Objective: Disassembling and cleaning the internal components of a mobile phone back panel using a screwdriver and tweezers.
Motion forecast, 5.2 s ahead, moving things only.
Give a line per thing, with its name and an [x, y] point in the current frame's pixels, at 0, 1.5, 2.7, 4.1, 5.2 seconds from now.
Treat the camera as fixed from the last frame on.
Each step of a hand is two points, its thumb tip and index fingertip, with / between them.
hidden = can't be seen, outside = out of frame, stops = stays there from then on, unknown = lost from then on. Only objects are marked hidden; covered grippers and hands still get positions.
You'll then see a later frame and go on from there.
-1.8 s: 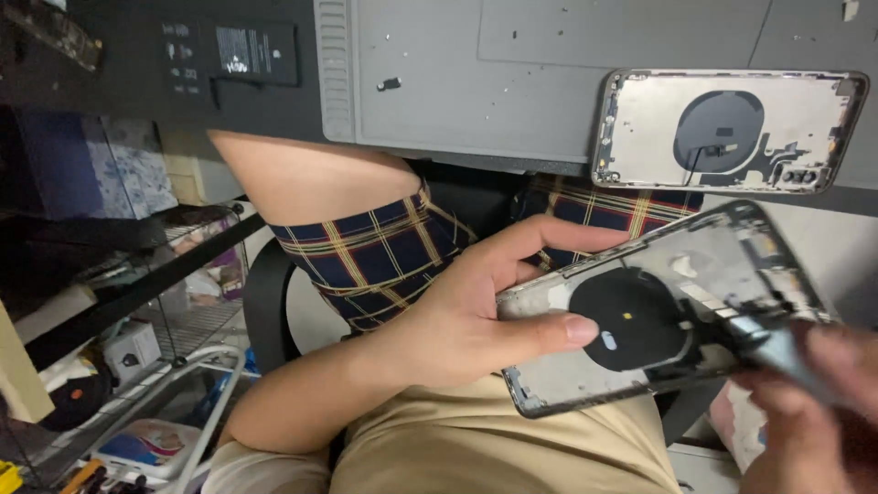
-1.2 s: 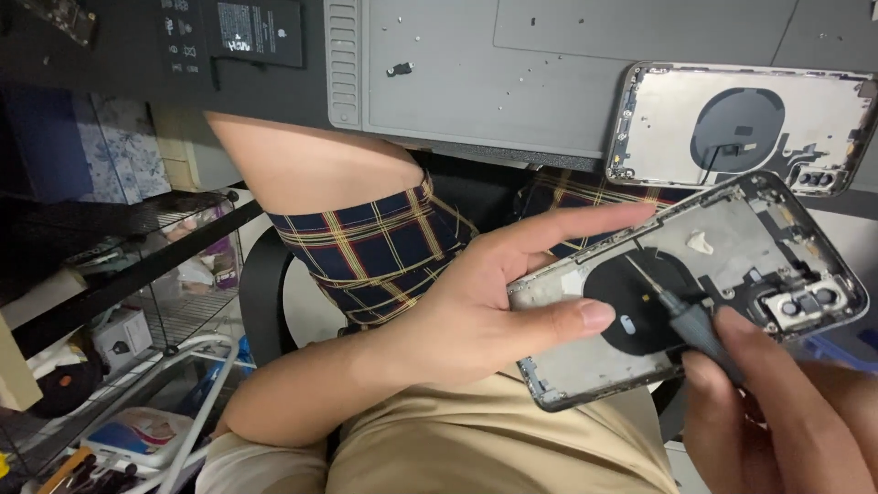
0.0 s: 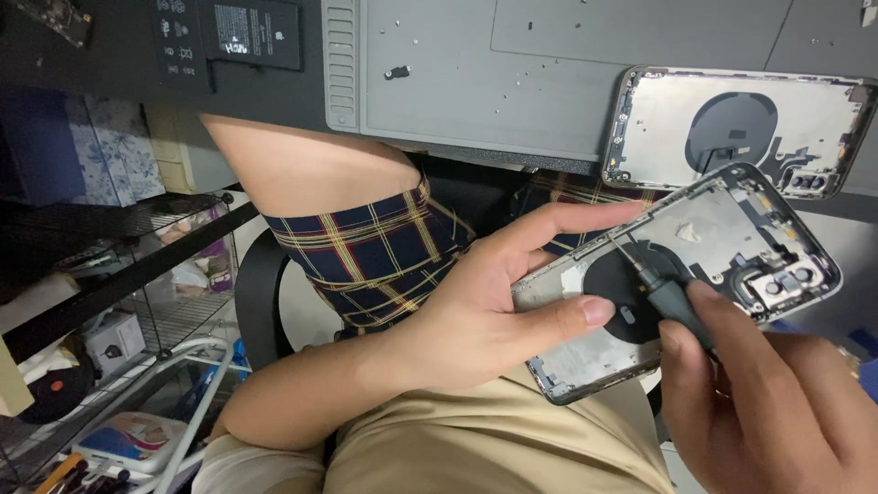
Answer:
dark-rimmed phone back housing with black coil: [672, 284] [675, 235] [657, 218] [665, 217] [665, 218]
blue-grey precision screwdriver: [676, 305] [679, 257] [674, 247] [681, 256] [681, 252]
left hand: [606, 305]/[634, 213] [616, 283]/[605, 168] [600, 269]/[590, 159] [604, 269]/[601, 161] [600, 274]/[596, 163]
right hand: [677, 330]/[696, 300] [677, 268]/[709, 246] [648, 251]/[691, 220] [652, 247]/[695, 235] [672, 260]/[711, 236]

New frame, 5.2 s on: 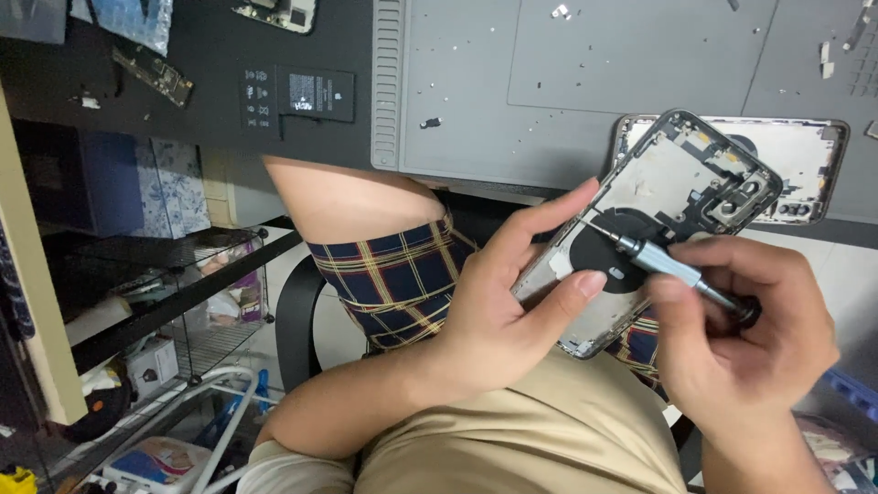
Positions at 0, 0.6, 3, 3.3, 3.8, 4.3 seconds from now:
dark-rimmed phone back housing with black coil: [645, 233] [645, 227] [605, 227] [625, 244] [622, 239] [614, 240]
blue-grey precision screwdriver: [668, 266] [666, 265] hidden [678, 257] [660, 246] [658, 237]
left hand: [595, 279]/[589, 191] [592, 275]/[586, 188] [544, 259]/[545, 178] [563, 272]/[566, 192] stops
right hand: [660, 272]/[694, 252] [638, 272]/[685, 244] unknown

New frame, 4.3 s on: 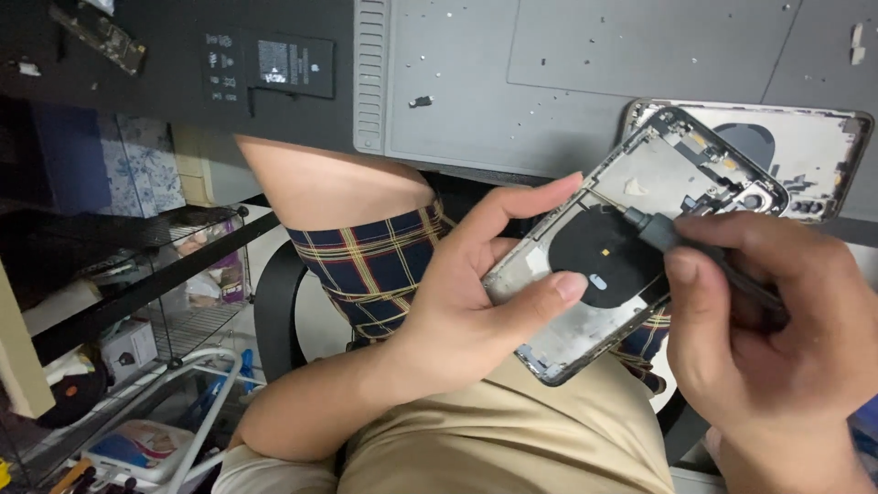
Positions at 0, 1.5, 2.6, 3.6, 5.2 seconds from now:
dark-rimmed phone back housing with black coil: [631, 244] [637, 223] [637, 217] [484, 147] [652, 316]
blue-grey precision screwdriver: [675, 239] [690, 237] [702, 249] [772, 123] hidden
left hand: [575, 277]/[576, 185] [580, 271]/[573, 173] [578, 264]/[571, 166] [446, 198]/[402, 105] [612, 335]/[616, 258]
right hand: [682, 249]/[709, 226] [662, 249]/[731, 198] [679, 242]/[713, 216] [763, 126]/[754, 85] unknown

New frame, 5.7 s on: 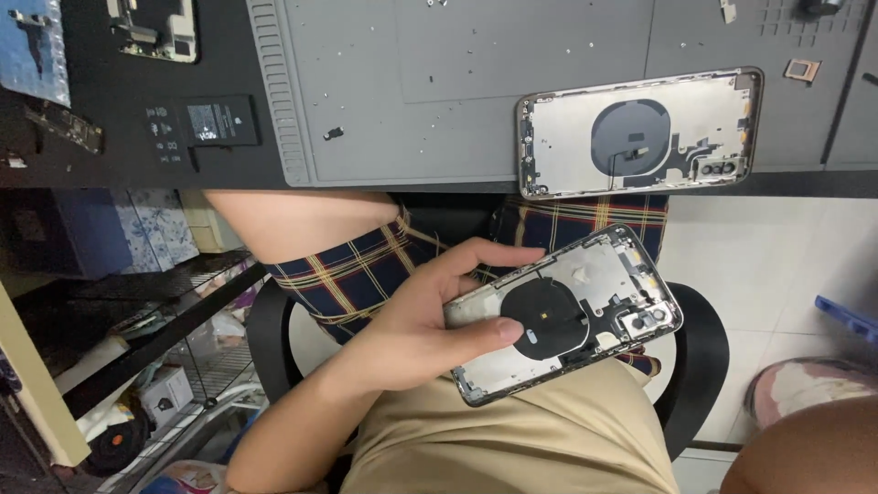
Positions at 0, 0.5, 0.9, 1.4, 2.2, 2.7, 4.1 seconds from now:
dark-rimmed phone back housing with black coil: [562, 316] [527, 309] [503, 297] [513, 315] [545, 383] [544, 384] [553, 346]
metal tweezers: hidden hidden hidden [702, 405] [685, 345] [682, 344] [742, 78]
left hand: [519, 327]/[538, 260] [477, 326]/[500, 250] [460, 314]/[481, 243] [471, 332]/[499, 260] [497, 383]/[549, 322] [499, 386]/[550, 321] [517, 344]/[555, 291]

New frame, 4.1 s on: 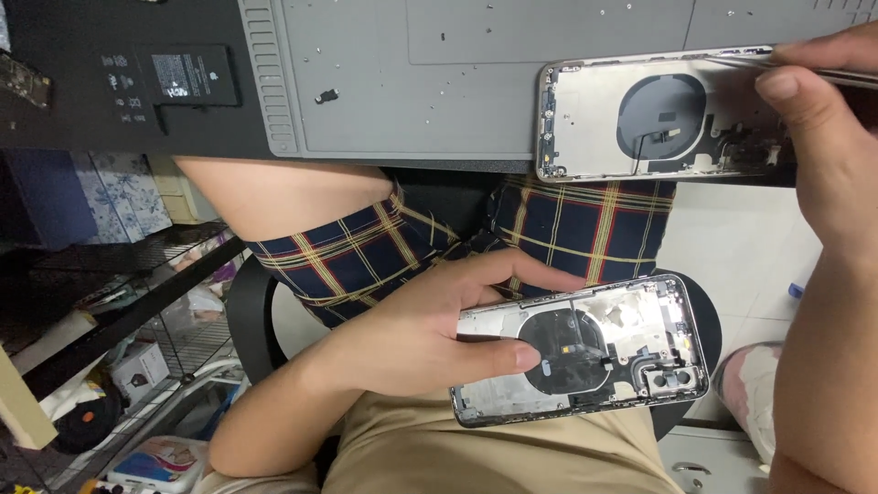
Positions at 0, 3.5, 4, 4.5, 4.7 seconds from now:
right hand: [774, 69]/[784, 50] outside unknown

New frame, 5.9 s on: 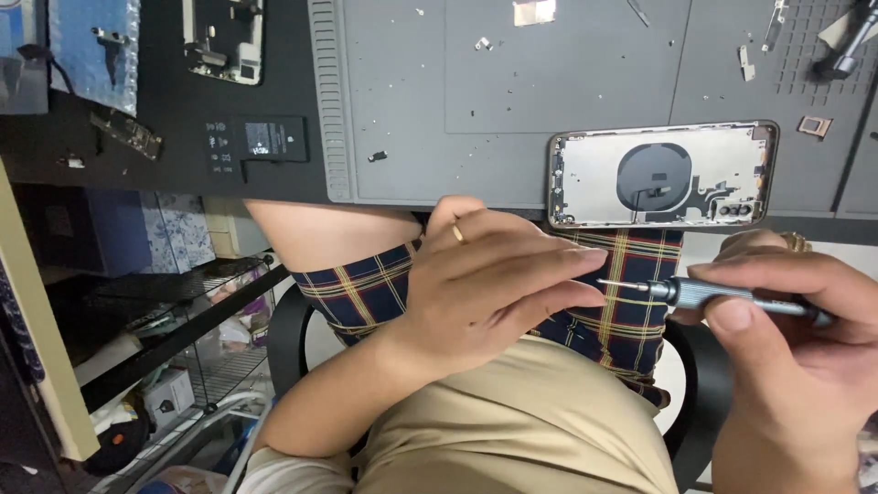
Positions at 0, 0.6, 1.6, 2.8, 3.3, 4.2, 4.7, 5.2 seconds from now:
gold-rimmed phone back housing with grey coil: [661, 176] [661, 176] [661, 176] [661, 176] [660, 180] [669, 203] stops
blue-grey precision screwdriver: [713, 295] [706, 302] [704, 316] outside [814, 244] [735, 205] [731, 199] [725, 197]
left hand: [599, 289]/[591, 259] [597, 289]/[593, 282] [589, 289]/[583, 288] [638, 201]/[664, 159] [627, 207]/[620, 212] [647, 244]/[617, 248] [660, 251]/[622, 235] [654, 248]/[623, 238]
right hand: [714, 301]/[710, 271] [710, 304]/[700, 282] [701, 319]/[708, 296] outside [814, 254]/[842, 236] [745, 220]/[763, 209] [737, 211]/[759, 200] [735, 204]/[752, 201]

